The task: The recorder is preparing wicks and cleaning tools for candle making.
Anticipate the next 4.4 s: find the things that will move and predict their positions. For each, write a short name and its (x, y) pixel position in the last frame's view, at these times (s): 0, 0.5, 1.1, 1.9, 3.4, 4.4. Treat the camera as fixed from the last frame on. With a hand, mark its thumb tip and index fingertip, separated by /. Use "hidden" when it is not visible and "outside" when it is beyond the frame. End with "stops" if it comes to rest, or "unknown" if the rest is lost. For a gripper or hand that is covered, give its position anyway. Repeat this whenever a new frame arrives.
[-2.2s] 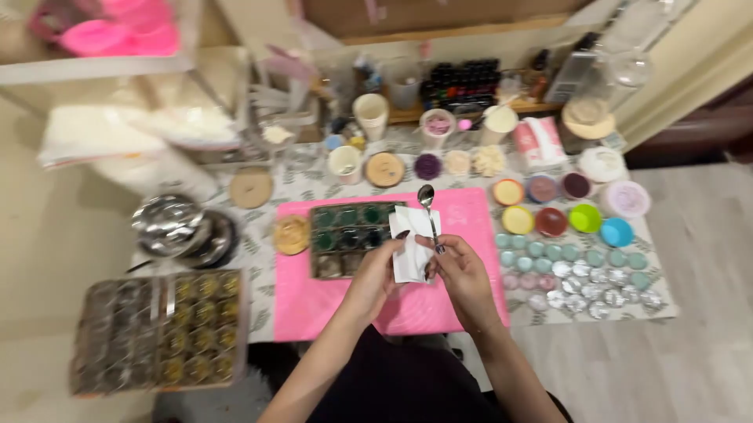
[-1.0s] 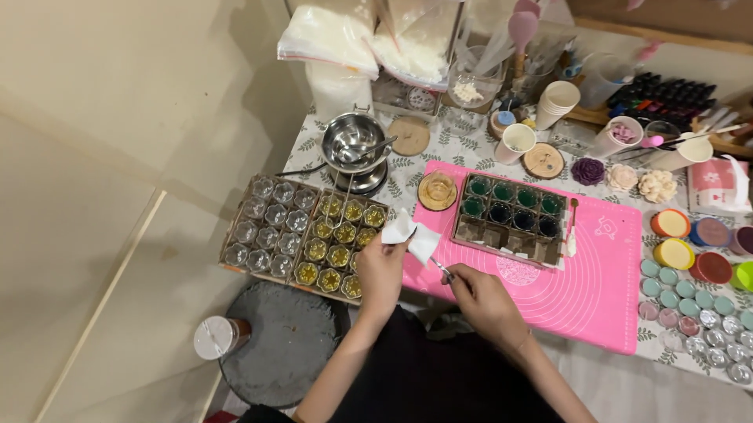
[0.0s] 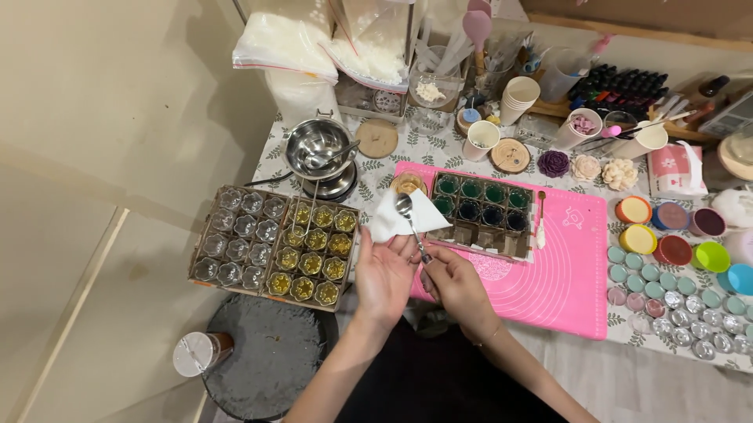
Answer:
small long-handled metal spoon: (414, 231) (419, 254) (438, 251) (410, 261) (464, 228) (481, 221)
white paper tissue: (406, 216) (405, 222) (416, 219) (392, 226) (447, 198) (459, 188)
left hand: (362, 226)/(400, 220) (402, 236)/(407, 235) (401, 242)/(413, 228) (385, 237)/(388, 228) (445, 208)/(447, 208) (452, 195)/(452, 192)
right hand: (427, 264)/(415, 260) (432, 271)/(427, 262) (454, 271)/(445, 271) (428, 283)/(419, 279) (483, 246)/(471, 250) (500, 237)/(489, 241)

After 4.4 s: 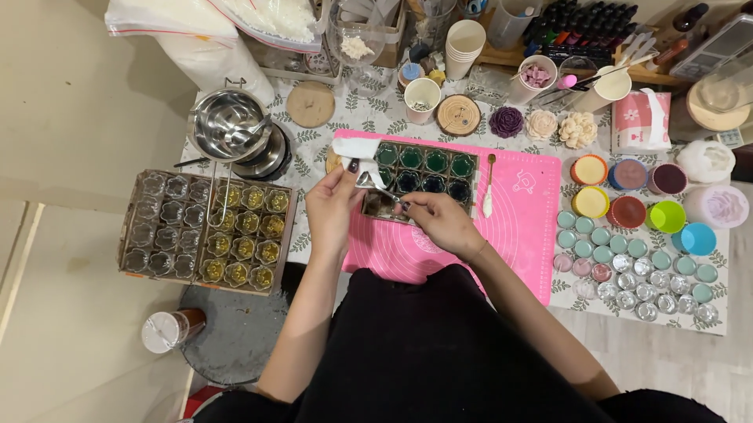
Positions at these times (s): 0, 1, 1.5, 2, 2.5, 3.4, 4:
small long-handled metal spoon: (386, 194) (392, 173) (379, 198) (349, 128) (370, 134) (332, 144) (363, 126)
white paper tissue: (359, 159) (349, 174) (365, 181) (289, 207) (298, 175) (324, 149) (317, 164)
left hand: (348, 169)/(354, 163) (343, 186)/(356, 188) (369, 199)/(376, 209) (278, 219)/(287, 215) (280, 189)/(287, 180) (301, 163)/(299, 159) (320, 173)/(303, 163)
right hand: (406, 210)/(397, 214) (417, 193)/(410, 189) (391, 206)/(384, 203) (366, 137)/(371, 135) (388, 150)/(387, 150) (346, 149)/(345, 148) (373, 129)/(374, 125)

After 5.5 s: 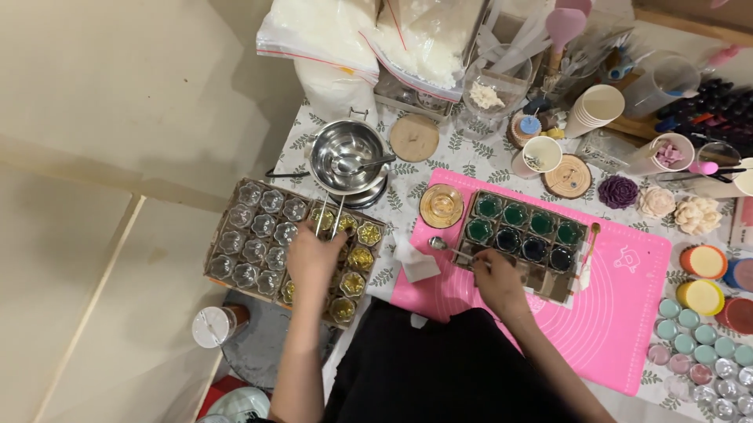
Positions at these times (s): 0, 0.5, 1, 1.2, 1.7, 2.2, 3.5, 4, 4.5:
small long-handled metal spoon: (455, 251) (418, 245) (412, 249) stops
steel melting pot with wire handle: (348, 157) (268, 161) (190, 200) (185, 196) (182, 186) (205, 183) (248, 171) (334, 184) (417, 196)
large steel stirring spoon: (369, 163) (369, 163) (369, 163) (369, 163) (369, 163) (369, 163) (369, 163) (347, 195) (443, 210)
left hand: (343, 234)/(311, 225) (281, 235)/(284, 244) (215, 274)/(220, 281) (211, 273)/(210, 286) (203, 272)/(201, 289) (223, 269)/(219, 283) (258, 263)/(260, 272) (331, 271)/(329, 286) (405, 281)/(401, 295)
right hand: (479, 262)/(477, 259) (427, 272)/(422, 266) (416, 262)/(425, 251) (393, 217)/(396, 204) (393, 209)/(397, 193) (395, 201)/(402, 186) (387, 200)/(397, 184) (396, 203)/(408, 194) (461, 224)/(457, 215)

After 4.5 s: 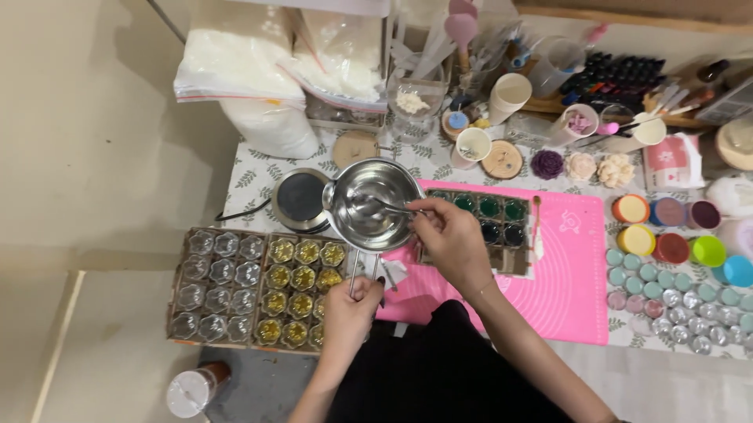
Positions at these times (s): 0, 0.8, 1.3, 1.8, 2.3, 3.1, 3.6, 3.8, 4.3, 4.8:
small long-handled metal spoon: (384, 256) (384, 256) (384, 256) (384, 256) (384, 256) (384, 256) (394, 273) (429, 274) (506, 140) (476, 152)
steel melting pot with wire handle: (374, 204) (303, 211) (255, 214) (271, 216) (267, 216) (282, 220) (355, 204) (383, 203) (386, 196) (368, 208)
small clear glass cup: (399, 206) (399, 206) (401, 208) (417, 168) (425, 155) stops
left hand: (379, 286)/(378, 300) (346, 289)/(353, 302) (298, 295)/(306, 307) (307, 294)/(314, 307) (306, 299)/(313, 312) (315, 303)/(321, 317) (365, 278)/(370, 291) (385, 268)/(383, 286) (393, 263)/(394, 283) (385, 281)/(390, 296)
right hand: (416, 219)/(411, 211) (445, 214)/(445, 196) (408, 219)/(404, 182) (412, 184)/(422, 152) (398, 229)/(397, 187) (390, 276)/(402, 271) (404, 288)/(407, 289) (452, 291)/(452, 291) (524, 143)/(529, 144) (454, 214)/(457, 200)

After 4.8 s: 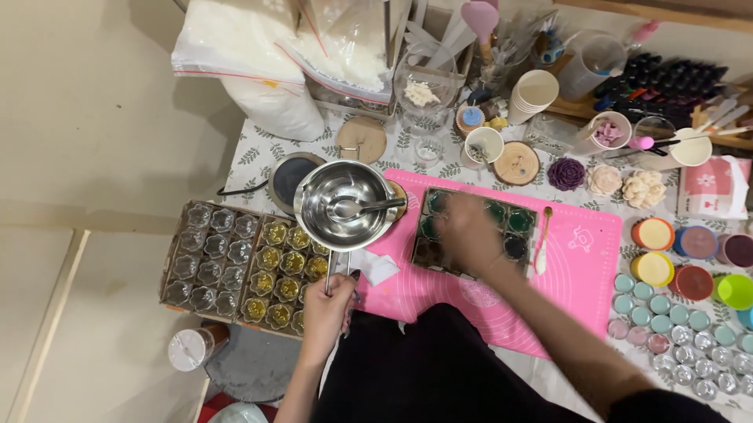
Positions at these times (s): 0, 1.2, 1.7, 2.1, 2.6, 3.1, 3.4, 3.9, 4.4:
white paper tissue: (378, 268) (397, 253) (359, 211) (359, 211) (354, 200) (350, 207) (363, 203) (359, 211) (366, 216)
steel melting pot with wire handle: (345, 204) (366, 196) (368, 204) (371, 204) (367, 196) (371, 198) (372, 198) (374, 201) (378, 204)
large steel stirring spoon: (368, 207) (368, 207) (384, 211) (377, 194) (364, 202) (359, 207) (371, 193) (359, 202) (372, 204)
left hand: (351, 282)/(354, 298) (359, 259)/(359, 272) (359, 271)/(358, 283) (362, 268)/(361, 279) (366, 251)/(363, 272) (371, 253)/(370, 270) (374, 254)/(375, 272) stops
right hand: (438, 220)/(443, 205) (399, 278)/(400, 271) (405, 205)/(419, 195) (391, 195)/(389, 186) (386, 224)/(372, 209) (379, 220)/(369, 210) (398, 204)/(383, 193) (379, 210)/(368, 199) (388, 199)/(384, 191)

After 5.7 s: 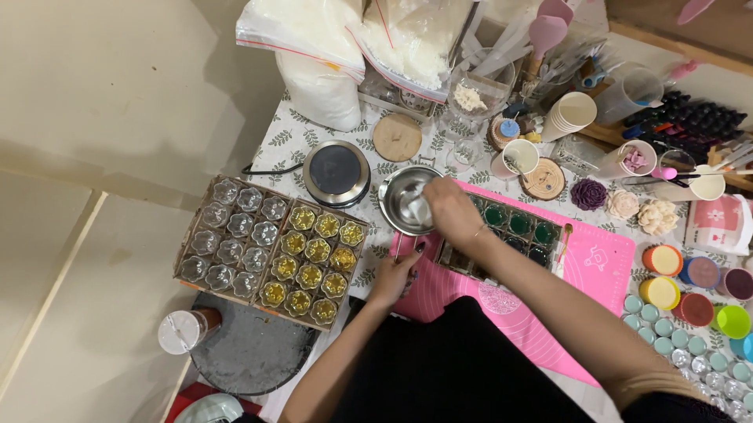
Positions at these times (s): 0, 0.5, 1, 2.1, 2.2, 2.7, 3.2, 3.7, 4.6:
white paper tissue: (415, 209) (409, 212) (399, 200) (402, 195) (400, 196) (404, 200) (401, 206) (394, 201) (401, 204)
large steel stirring spoon: (418, 197) (420, 196) (416, 197) (415, 191) (408, 184) (413, 189) (408, 195) (402, 191) (416, 203)
left hand: (418, 252)/(409, 275) (414, 252)/(405, 275) (412, 253)/(403, 274) (408, 250)/(398, 270) stops
right hand: (430, 204)/(427, 193) (426, 188)/(428, 186) (422, 188)/(419, 183) (422, 196)/(417, 184) (421, 200)/(412, 187) (426, 202)/(419, 192) (419, 204)/(413, 198) (422, 196)/(416, 184) (432, 213)/(425, 199)

